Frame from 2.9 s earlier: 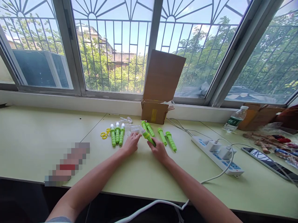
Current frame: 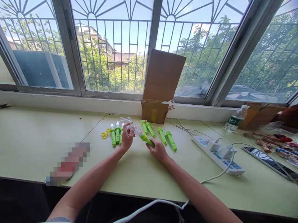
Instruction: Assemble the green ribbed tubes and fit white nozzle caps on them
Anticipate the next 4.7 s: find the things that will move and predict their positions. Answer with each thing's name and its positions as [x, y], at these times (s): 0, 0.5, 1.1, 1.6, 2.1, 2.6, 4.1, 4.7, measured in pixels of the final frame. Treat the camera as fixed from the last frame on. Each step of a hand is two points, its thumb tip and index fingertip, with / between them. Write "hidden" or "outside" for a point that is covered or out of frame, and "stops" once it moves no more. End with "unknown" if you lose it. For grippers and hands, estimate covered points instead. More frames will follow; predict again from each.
white nozzle cap: [130, 128] [136, 133] [135, 136] stops
left hand: [134, 128]/[132, 125] [139, 131]/[135, 130] [136, 130]/[134, 134] [134, 129]/[133, 133] [133, 129]/[132, 133] [133, 129]/[132, 133] [135, 130]/[134, 134] [136, 130]/[134, 133]

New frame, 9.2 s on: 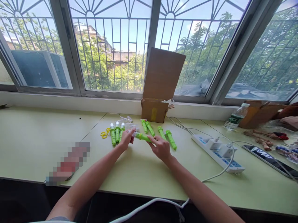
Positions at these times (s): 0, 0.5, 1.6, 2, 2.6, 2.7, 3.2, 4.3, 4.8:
green ribbed tube: [146, 138] [145, 141] [147, 138] [145, 140] [144, 143] [144, 143] [146, 142] [145, 142] [147, 145]
white nozzle cap: [135, 134] [134, 135] [136, 135] [135, 137] [133, 137] [134, 137] [135, 136] [134, 138] [137, 140]
right hand: [149, 142]/[147, 137] [146, 144]/[145, 139] [150, 142]/[148, 137] [147, 145]/[147, 140] [145, 145]/[144, 146] [146, 144]/[145, 149] [147, 144]/[145, 145] [146, 146]/[145, 141] [148, 146]/[144, 146]

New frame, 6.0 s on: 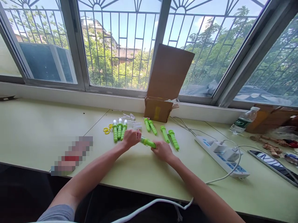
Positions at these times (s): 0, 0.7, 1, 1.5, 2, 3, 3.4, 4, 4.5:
green ribbed tube: [151, 144] [152, 141] [151, 142] [151, 143] [151, 144] [150, 140] [149, 143] [145, 143] [137, 137]
white nozzle cap: [142, 139] [142, 139] [141, 140] [141, 140] [141, 141] [139, 133] [139, 131] [137, 130] [132, 128]
left hand: [139, 132]/[136, 138] [143, 133]/[140, 142] [141, 134]/[139, 142] [141, 133]/[138, 139] [141, 135]/[137, 139] [146, 139]/[148, 134] [152, 149]/[152, 140] [152, 154]/[150, 143] [145, 145]/[143, 142]
right hand: [154, 148]/[155, 149] [157, 141]/[157, 142] [156, 142]/[156, 143] [156, 146]/[156, 148] [154, 150]/[155, 152] [151, 145]/[148, 137] [152, 142]/[146, 139] [151, 139]/[149, 147] [151, 138]/[147, 146]

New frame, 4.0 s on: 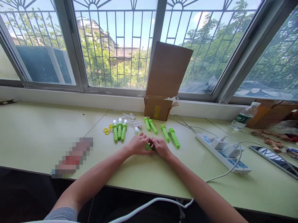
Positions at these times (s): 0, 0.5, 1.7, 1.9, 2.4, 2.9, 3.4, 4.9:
green ribbed tube: [145, 142] [137, 136] [129, 132] stops
white nozzle cap: [136, 129] [132, 127] [130, 123] stops
left hand: [153, 153]/[150, 142] [146, 144]/[143, 141] [135, 138]/[136, 138] [136, 137]/[136, 137] [139, 136]/[139, 137] [145, 135]/[145, 137] [147, 135]/[146, 136] [134, 126]/[133, 125]

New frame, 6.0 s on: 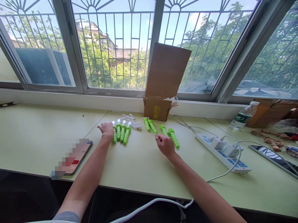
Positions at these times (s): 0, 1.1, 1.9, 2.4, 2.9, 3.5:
yellow plastic ring: hidden [132, 126] [138, 129] stops
left hand: [109, 129]/[110, 127] [130, 128]/[131, 128] [134, 131]/[137, 129] [135, 132]/[139, 131] [138, 132]/[138, 133] [139, 132]/[138, 127]
right hand: [157, 136]/[158, 142] [170, 136]/[171, 134] [169, 139]/[171, 135] [167, 139]/[170, 134] [169, 137]/[170, 135] [171, 137]/[172, 133]

